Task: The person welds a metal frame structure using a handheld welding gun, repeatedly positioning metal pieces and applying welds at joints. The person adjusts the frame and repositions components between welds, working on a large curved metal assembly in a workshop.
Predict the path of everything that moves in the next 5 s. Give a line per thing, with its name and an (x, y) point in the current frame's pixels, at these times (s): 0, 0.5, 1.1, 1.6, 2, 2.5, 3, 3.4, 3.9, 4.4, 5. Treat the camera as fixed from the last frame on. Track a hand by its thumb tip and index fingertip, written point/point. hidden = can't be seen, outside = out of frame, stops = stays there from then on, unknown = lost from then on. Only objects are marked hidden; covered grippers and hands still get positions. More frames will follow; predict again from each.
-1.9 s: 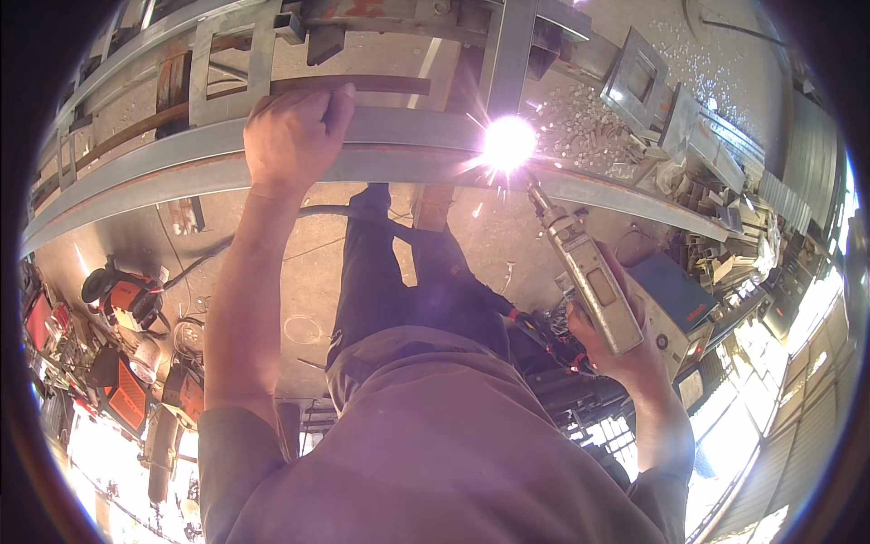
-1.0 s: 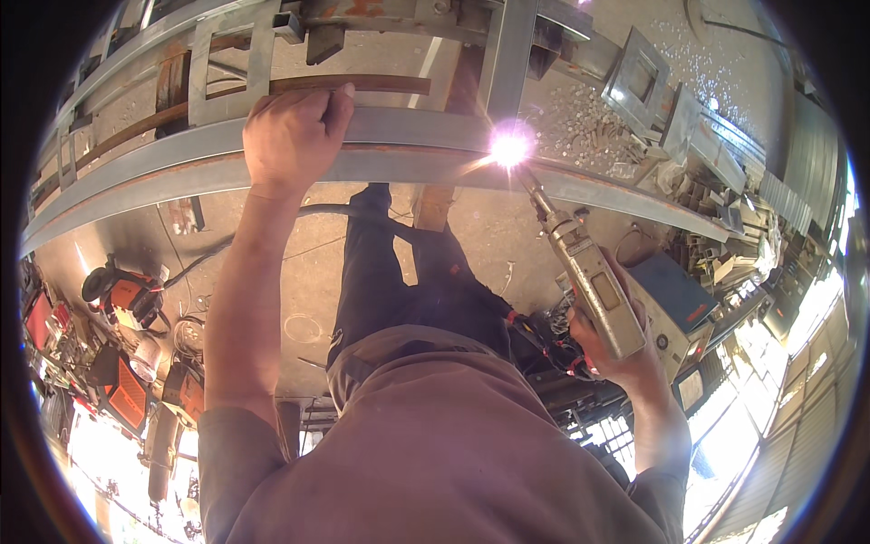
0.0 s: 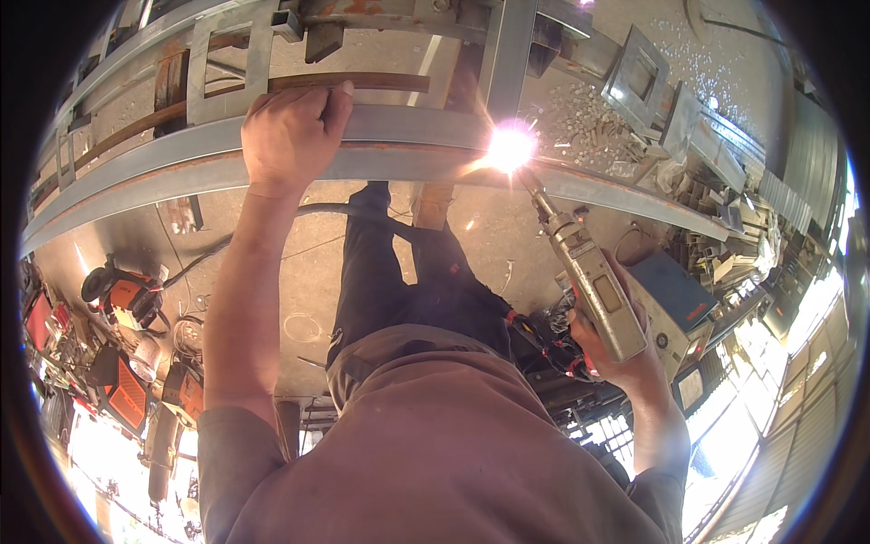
handheld welding gun with red grip and black cable: (601, 291) (606, 307) (774, 310) (701, 249) (616, 258) (610, 261) (609, 260) (617, 266) (780, 246) hidden (515, 7)
left hand: (347, 86)/(320, 117) (345, 87)/(319, 112) (459, 314)/(479, 260) (448, 319)/(440, 307) (436, 335)/(435, 324) (431, 335)/(431, 324) (432, 334)/(433, 324) (434, 332)/(434, 322) (435, 317)/(426, 299) (413, 293)/(406, 269) (412, 315)/(402, 295)
right hand: (579, 316)/(596, 248) (583, 337)/(602, 275) (729, 350)/(718, 309) (700, 285)/(678, 255) (603, 288)/(593, 271) (593, 289)/(587, 278) (590, 290)/(586, 276) (597, 295)/(593, 277) (789, 309)/(750, 231) unknown

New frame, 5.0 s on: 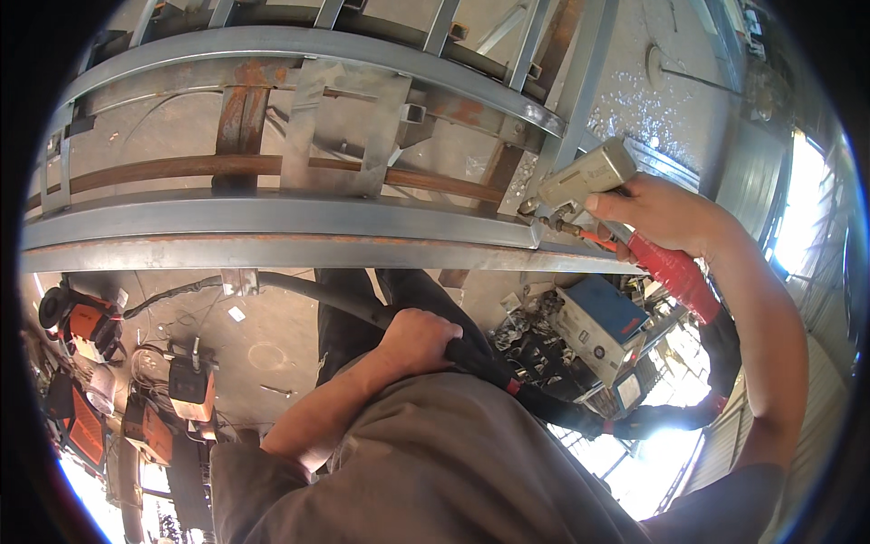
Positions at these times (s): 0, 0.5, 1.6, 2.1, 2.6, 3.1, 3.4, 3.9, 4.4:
handheld welding gun with red grip and black cable: (593, 184) (577, 174) (576, 171) (579, 168) (585, 173) (595, 180) (684, 159) (659, 251) (586, 261)
left hand: (456, 359)/(446, 344) (460, 351)/(452, 337) (461, 348)/(462, 329) (462, 346)/(461, 325) (458, 346)/(460, 323) (462, 348)/(458, 321) (432, 328)/(432, 306) (444, 296)/(440, 275) (576, 136)/(570, 125)
right hand: (591, 203)/(596, 210) (574, 197)/(582, 202) (571, 197)/(579, 191) (574, 194)/(599, 200) (578, 201)/(598, 203) (591, 203)/(612, 203) (694, 190)/(676, 195) (655, 261)/(628, 260) (581, 282)/(573, 267)

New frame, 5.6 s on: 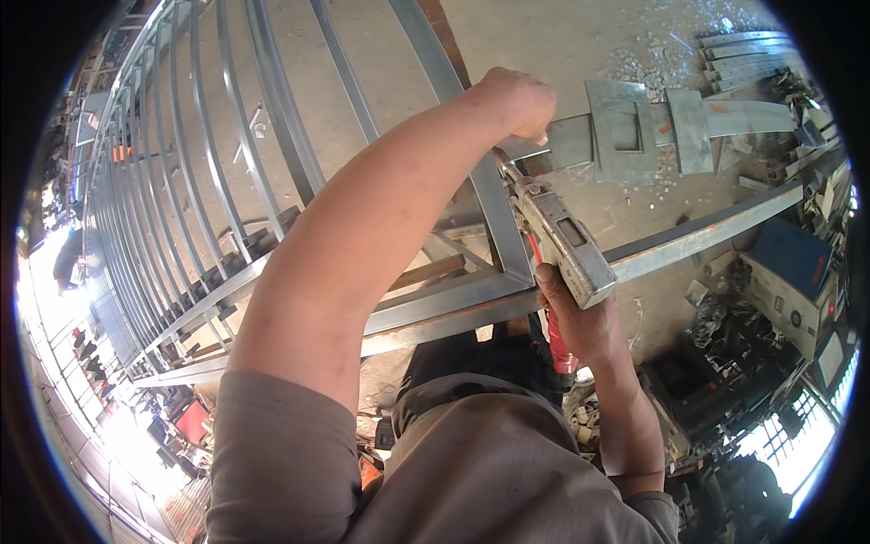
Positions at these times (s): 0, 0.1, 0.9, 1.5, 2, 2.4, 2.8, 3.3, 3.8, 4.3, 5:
handheld welding gun with red grip and black cable: (565, 248) (565, 247) (567, 252) (569, 263) (571, 267) (571, 270) (659, 316) hidden (746, 96) (588, 6) (539, 5)
left hand: (539, 140)/(528, 123) (539, 139)/(529, 125) (521, 131)/(528, 125) (538, 136)/(525, 129) (539, 139)/(526, 130) (551, 116)/(536, 108) (518, 230)/(513, 206) (509, 359)/(502, 341) (475, 443)/(461, 443) (422, 535)/(381, 535) (296, 525)/(305, 532)
right hand: (539, 271)/(552, 240) (538, 269)/(547, 246) (540, 274)/(547, 259) (542, 283)/(547, 268) (543, 291)/(550, 272) (547, 296)/(551, 281) (625, 348)/(620, 313) unknown

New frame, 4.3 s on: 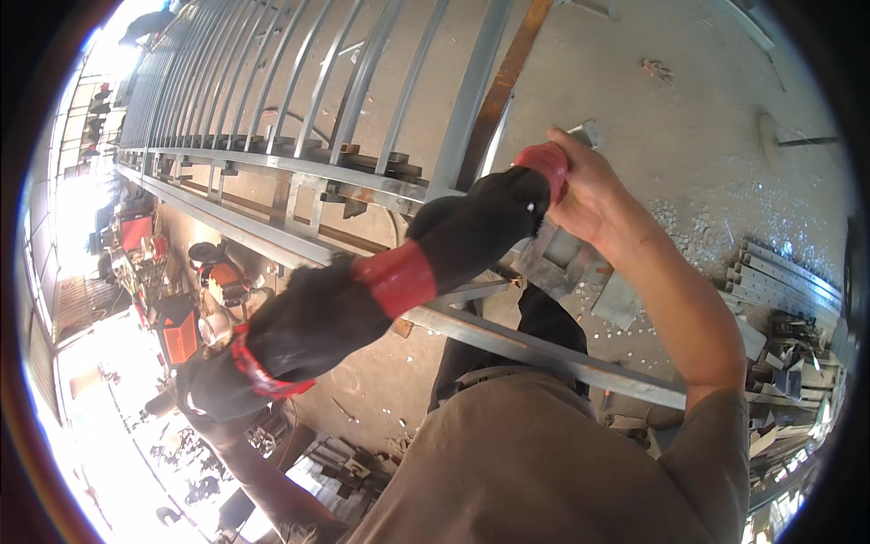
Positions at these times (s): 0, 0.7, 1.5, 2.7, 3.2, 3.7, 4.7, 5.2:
handheld welding gun with red grip and black cable: (576, 141) (551, 118) (547, 122) (545, 124) (544, 118) (542, 120) (565, 139) (397, 63)
left hand: (231, 384)/(210, 369) (171, 323)/(171, 334) (188, 300)/(187, 317) (184, 299)/(181, 315) (185, 313)/(179, 323) (190, 329)/(181, 334) (412, 363)/(410, 360) (351, 335)/(348, 336)
right hand: (552, 128)/(536, 144) (516, 116)/(503, 130) (512, 126)/(502, 134) (513, 129)/(488, 140) (511, 124)/(491, 132) (511, 126)/(491, 133) (551, 152)/(552, 152) (410, 95)/(408, 88)

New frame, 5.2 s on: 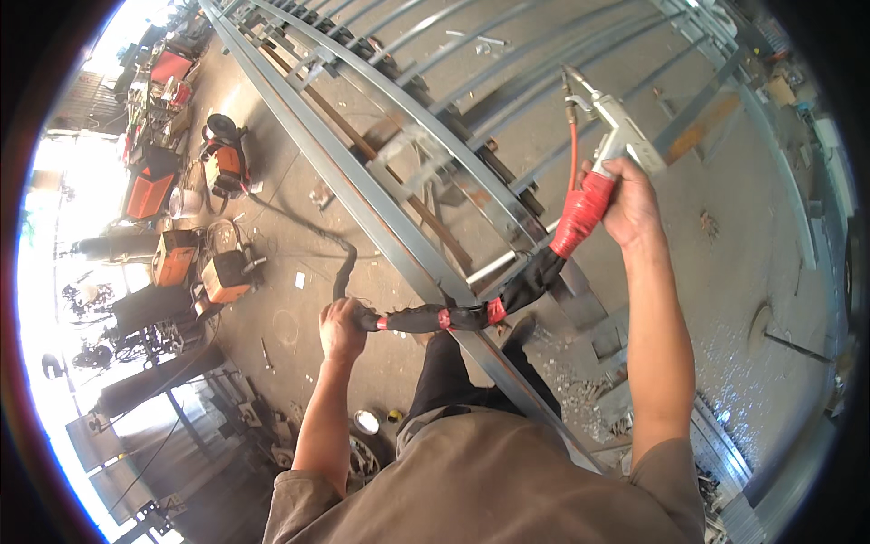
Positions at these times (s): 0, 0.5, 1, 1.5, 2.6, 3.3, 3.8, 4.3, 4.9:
handheld welding gun with red grip and black cable: (623, 133) (550, 93) (528, 92) stops
stack of square metal plates: hidden hidden hidden (632, 399) (221, 368) (189, 231) (183, 114) (204, 99) (231, 94)
square galvanized metal plate: hidden hidden hidden hidden hidden hidden hidden (280, 90) (298, 94)
left hand: (366, 312)/(362, 311) (387, 298)/(386, 293) (389, 297)/(379, 272) (378, 343)/(357, 323) (276, 363)/(281, 346) (197, 242)/(211, 235) (217, 140)/(230, 138) (228, 115)/(238, 119) (239, 102)/(250, 108)
right hand: (607, 161)/(599, 149) (558, 111)/(546, 111) (586, 117)/(582, 119) (622, 401)/(621, 401) (301, 366)/(315, 350) (228, 232)/(232, 233) (228, 138)/(237, 142) (294, 111)/(302, 114) (320, 115)/(331, 121)

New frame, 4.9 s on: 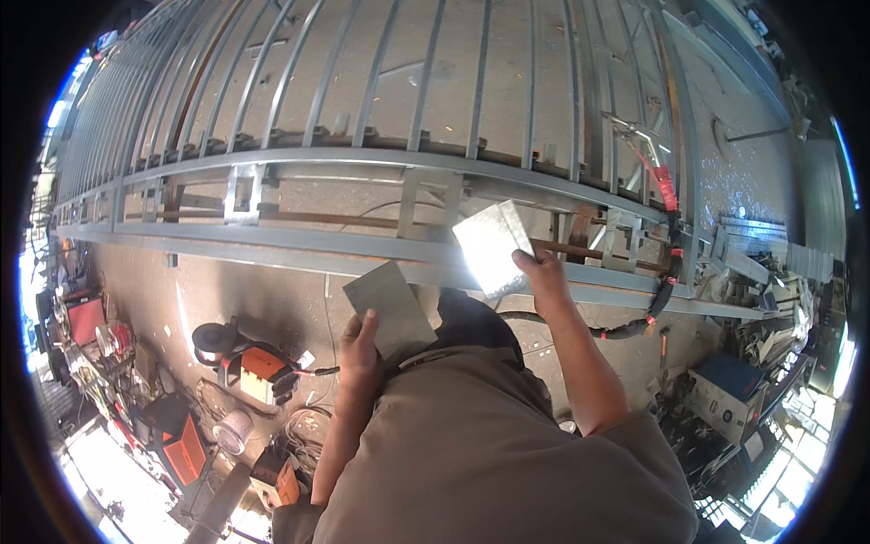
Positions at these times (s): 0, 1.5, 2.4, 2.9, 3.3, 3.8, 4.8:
stack of square metal plates: (390, 311) (234, 284) (180, 297) (175, 284) (150, 289) (120, 321) (85, 282)
square galvanized metal plate: (495, 248) (307, 144) (252, 130) (252, 130) (252, 130) (252, 130) hidden
square galvanized metal plate: hidden hidden (186, 167) (184, 136) (140, 163) (101, 206) (82, 193)
left hand: (371, 310)/(381, 304) (214, 291)/(227, 281) (170, 303)/(177, 301) (164, 288)/(173, 286) (141, 297)/(149, 291) (116, 328)/(118, 328) (81, 288)/(85, 285)
right hand: (516, 252)/(515, 250) (316, 147)/(321, 129) (208, 144)/(216, 144) (197, 118)/(209, 113) (151, 138)/(156, 137) (114, 188)/(114, 187) (84, 231)/(87, 233)

